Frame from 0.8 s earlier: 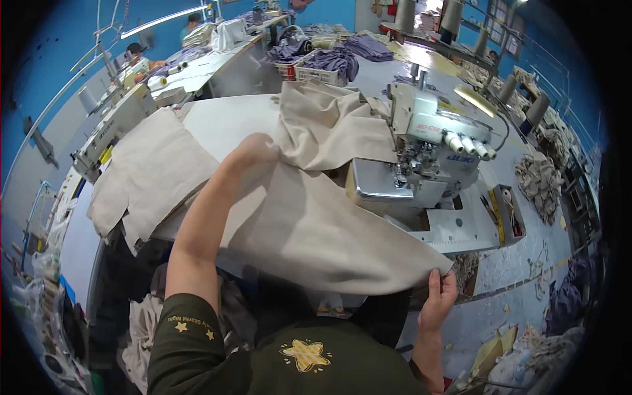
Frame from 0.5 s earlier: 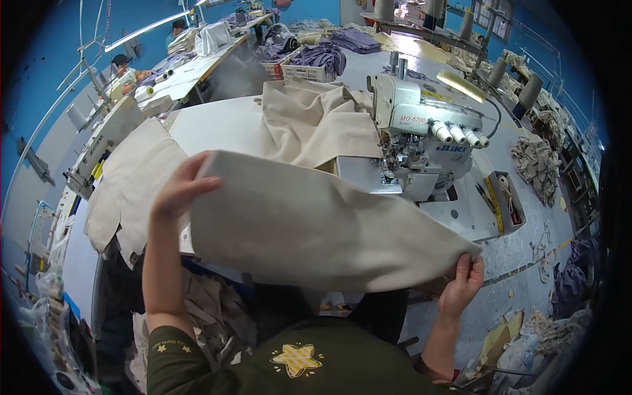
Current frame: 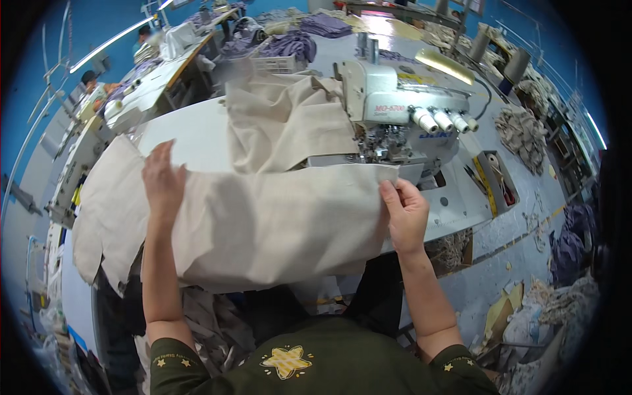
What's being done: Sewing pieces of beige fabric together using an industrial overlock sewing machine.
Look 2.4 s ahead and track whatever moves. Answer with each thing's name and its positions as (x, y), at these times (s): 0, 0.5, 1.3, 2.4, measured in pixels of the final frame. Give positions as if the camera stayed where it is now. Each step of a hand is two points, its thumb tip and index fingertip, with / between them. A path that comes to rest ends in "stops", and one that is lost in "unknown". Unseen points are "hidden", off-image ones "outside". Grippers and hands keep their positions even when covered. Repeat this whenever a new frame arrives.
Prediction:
beige fabric panel: (276, 225) (280, 236) (292, 241) (306, 208)
left hand: (185, 163)/(177, 144) (357, 186)/(362, 174) (355, 185)/(358, 178) (328, 133)/(339, 131)
right hand: (385, 184)/(379, 180) (373, 207)/(371, 198) (358, 304)/(361, 308) (369, 278)/(368, 274)

